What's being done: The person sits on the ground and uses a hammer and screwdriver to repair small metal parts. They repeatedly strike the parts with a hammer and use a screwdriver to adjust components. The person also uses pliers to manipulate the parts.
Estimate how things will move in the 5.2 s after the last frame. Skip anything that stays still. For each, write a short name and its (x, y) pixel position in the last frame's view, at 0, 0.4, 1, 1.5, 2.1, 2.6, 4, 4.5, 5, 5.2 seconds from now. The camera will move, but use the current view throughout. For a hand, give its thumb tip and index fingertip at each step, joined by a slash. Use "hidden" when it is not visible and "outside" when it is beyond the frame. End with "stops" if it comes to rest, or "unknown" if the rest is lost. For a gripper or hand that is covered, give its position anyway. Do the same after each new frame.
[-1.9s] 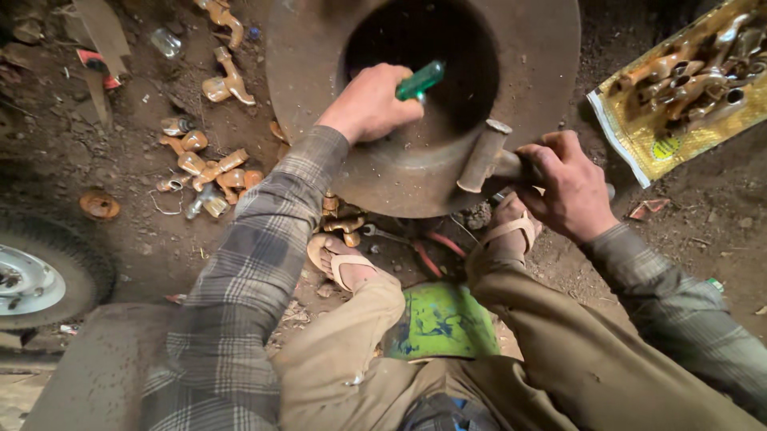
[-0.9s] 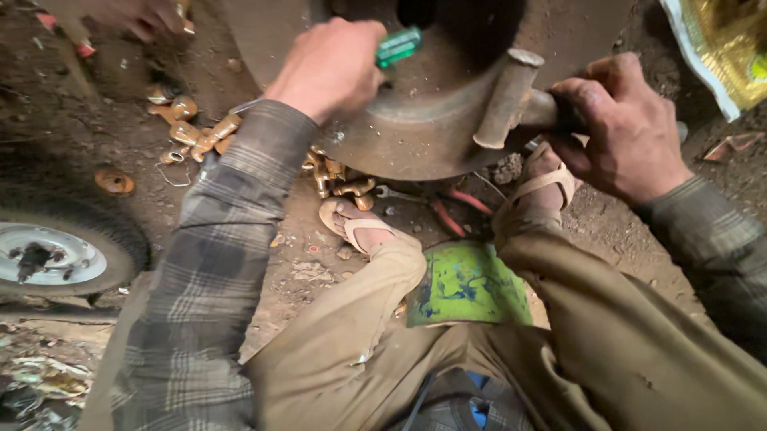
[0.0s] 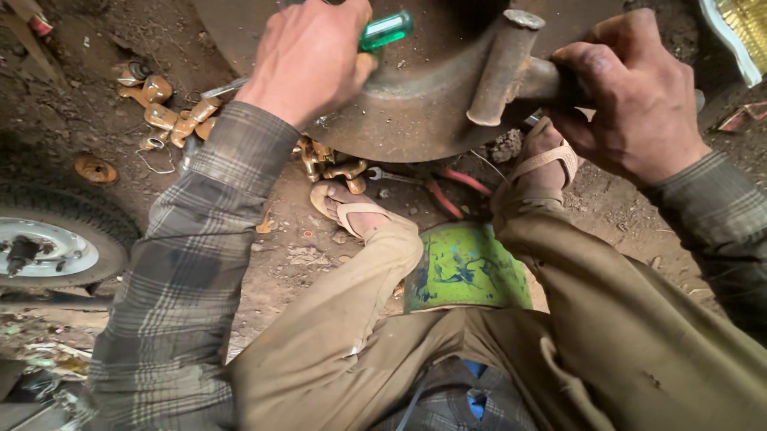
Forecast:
steel hammer with metal handle: (543, 80) (547, 78) (553, 74) (556, 74) (562, 65) (565, 65) (629, 72) (569, 77) (554, 73) (554, 73)
green-handled screwdriver: (348, 42) (349, 47) (350, 51) (343, 32) (321, 100) (351, 95) (327, 87) (498, 12) (708, 103) outside
rusty chrome tap piece with knob: hidden hidden hidden (384, 46) (360, 51) hidden outside outside outside (394, 112)
left hand: (366, 59)/(350, 31) (368, 63)/(353, 36) (378, 71)/(368, 34) (367, 38)/(358, 14) (356, 92)/(332, 66) (353, 87)/(350, 58) (356, 85)/(342, 56) (545, 33)/outside outside (398, 153)/(389, 75)
right hand: (550, 107)/(568, 57) (554, 107)/(571, 54) (562, 108)/(578, 54) (567, 114)/(584, 52) (578, 90)/(595, 52) (582, 94)/(597, 46) (575, 136)/(601, 55) (532, 111)/(555, 8) (707, 126)/(695, 84) outside

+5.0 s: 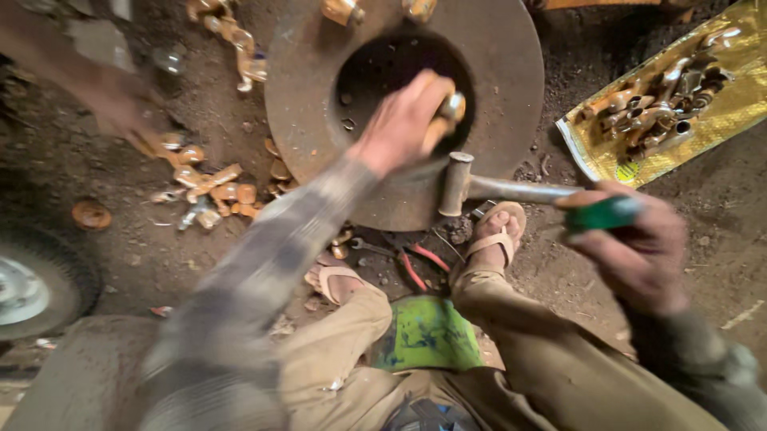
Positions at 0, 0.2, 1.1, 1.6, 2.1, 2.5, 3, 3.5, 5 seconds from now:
green-handled screwdriver: (575, 215) (619, 225) outside outside outside outside outside outside outside
rusty chrome tap piece with knob: (449, 110) (406, 196) outside outside outside outside outside outside outside
left hand: (460, 114)/(462, 78) (406, 220)/(410, 176) outside outside outside outside outside outside outside
right hand: (576, 228)/(567, 204) (636, 275)/(618, 227) outside outside outside outside outside outside outside

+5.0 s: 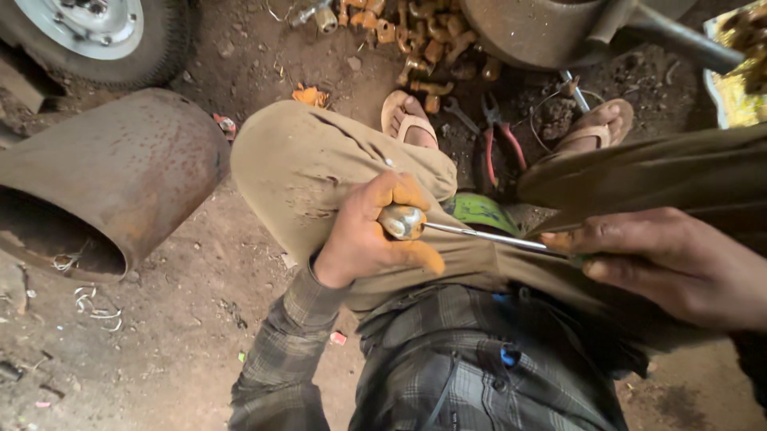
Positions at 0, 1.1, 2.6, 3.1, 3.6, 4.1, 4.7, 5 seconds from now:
steel hammer with metal handle: (653, 25) (653, 25) outside outside outside outside outside outside
green-handled screwdriver: (539, 248) (499, 114) stops
rusty chrome tap piece with knob: (403, 221) outside outside outside outside outside outside outside
left hand: (437, 268)/(414, 209) outside outside outside outside outside outside outside
right hand: (594, 275)/(553, 244) (562, 49)/(576, 12) outside outside outside outside outside outside

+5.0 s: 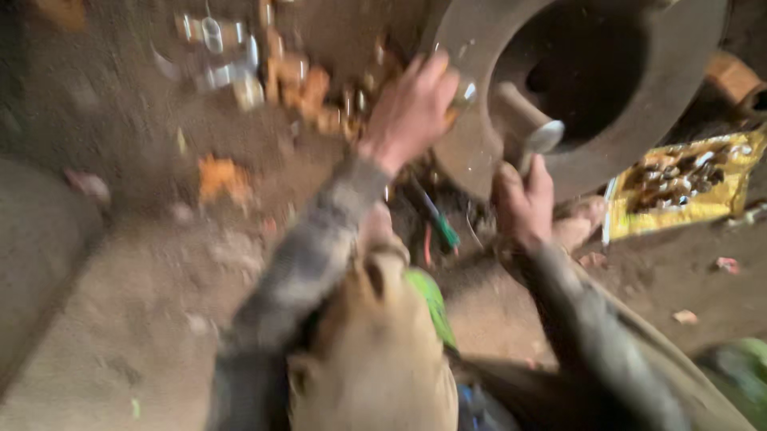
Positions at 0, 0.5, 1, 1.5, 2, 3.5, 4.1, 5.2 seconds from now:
steel hammer with metal handle: (523, 144) (514, 152) (496, 142) (591, 111) (547, 126) (517, 166) stops
rusty chrome tap piece with knob: (463, 92) (441, 106) (441, 98) (445, 98) (444, 99) (464, 147) (471, 172) (447, 116)
left hand: (465, 102)/(461, 76) (453, 116)/(455, 80) (447, 108)/(448, 70) (457, 108)/(449, 65) (449, 108)/(442, 78) (459, 168)/(463, 126) (467, 191)/(467, 152) (463, 98)/(454, 73)
right hand: (511, 130)/(514, 128) (493, 152)/(489, 151) (482, 160)/(491, 148) (563, 139)/(557, 130) (530, 139)/(530, 138) (498, 171)/(531, 159) stops

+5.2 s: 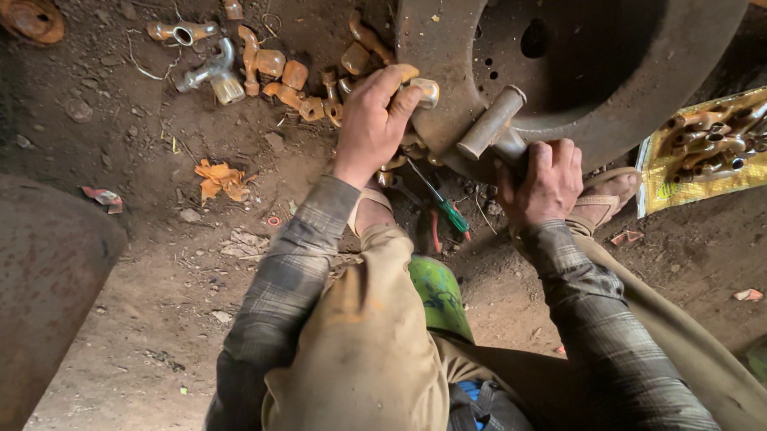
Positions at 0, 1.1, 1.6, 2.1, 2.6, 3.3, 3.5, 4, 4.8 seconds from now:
steel hammer with metal handle: (508, 142) hidden (641, 71) (487, 116) (487, 116) (488, 116) (519, 99) (480, 142) (547, 97)
rusty chrome tap piece with knob: (422, 93) (434, 78) (434, 79) (431, 70) (435, 72) (428, 82) (429, 83) (436, 78) (429, 74)
left hand: (435, 71)/(425, 44) (447, 93)/(435, 49) (439, 96)/(433, 57) (444, 76)/(441, 31) (443, 85)/(432, 43) (435, 86)/(434, 40) (438, 92)/(433, 46) (443, 88)/(443, 45) (441, 92)/(426, 39)
right hand: (490, 148)/(526, 131) (581, 124)/(587, 111) (602, 146)/(609, 150) (484, 139)/(487, 138) (518, 120)/(524, 96) (473, 129)/(479, 129) (508, 117)/(510, 118) (468, 145)/(470, 149) (518, 118)/(519, 120)

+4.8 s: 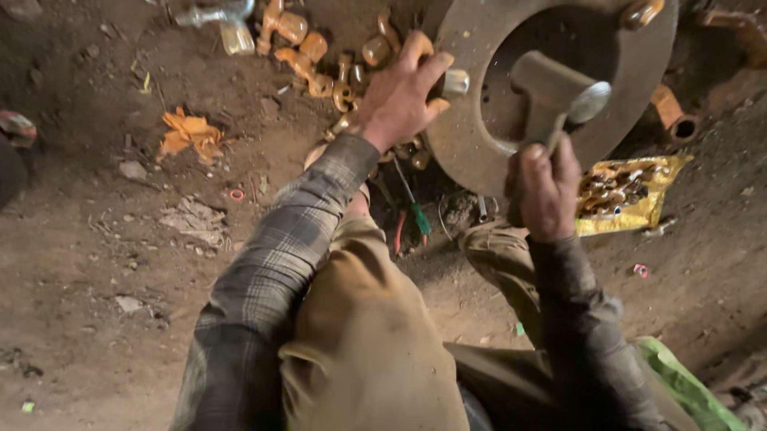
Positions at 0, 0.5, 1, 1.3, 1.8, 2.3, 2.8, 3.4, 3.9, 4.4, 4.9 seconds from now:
steel hammer with metal handle: (550, 122) (544, 124) (538, 126) (514, 123) (491, 125) (515, 127) (480, 140) (493, 141) (501, 138) stops
rusty chrome tap piece with knob: (454, 83) (459, 82) (454, 83) (453, 80) (454, 80) (452, 80) (454, 27) (463, 23) (453, 69) (453, 77) (452, 90)
left hand: (459, 101)/(460, 52) (460, 95)/(462, 63) (457, 99)/(466, 49) (452, 93)/(450, 35) (447, 88)/(446, 64) (446, 91)/(441, 65) (440, 72)/(437, 53) (472, 32)/outside (453, 53)/(458, 62) (462, 67)/(452, 49) (457, 97)/(455, 62)
right hand: (526, 134)/(523, 137) (609, 122)/(593, 123) (520, 147)/(513, 154) (499, 136)/(494, 141) (478, 132)/(478, 141) (506, 148)/(500, 150) (467, 144)/(467, 136) (477, 132)/(478, 123) (488, 127)/(484, 127) (488, 129)/(482, 134) (493, 156)/(494, 154)

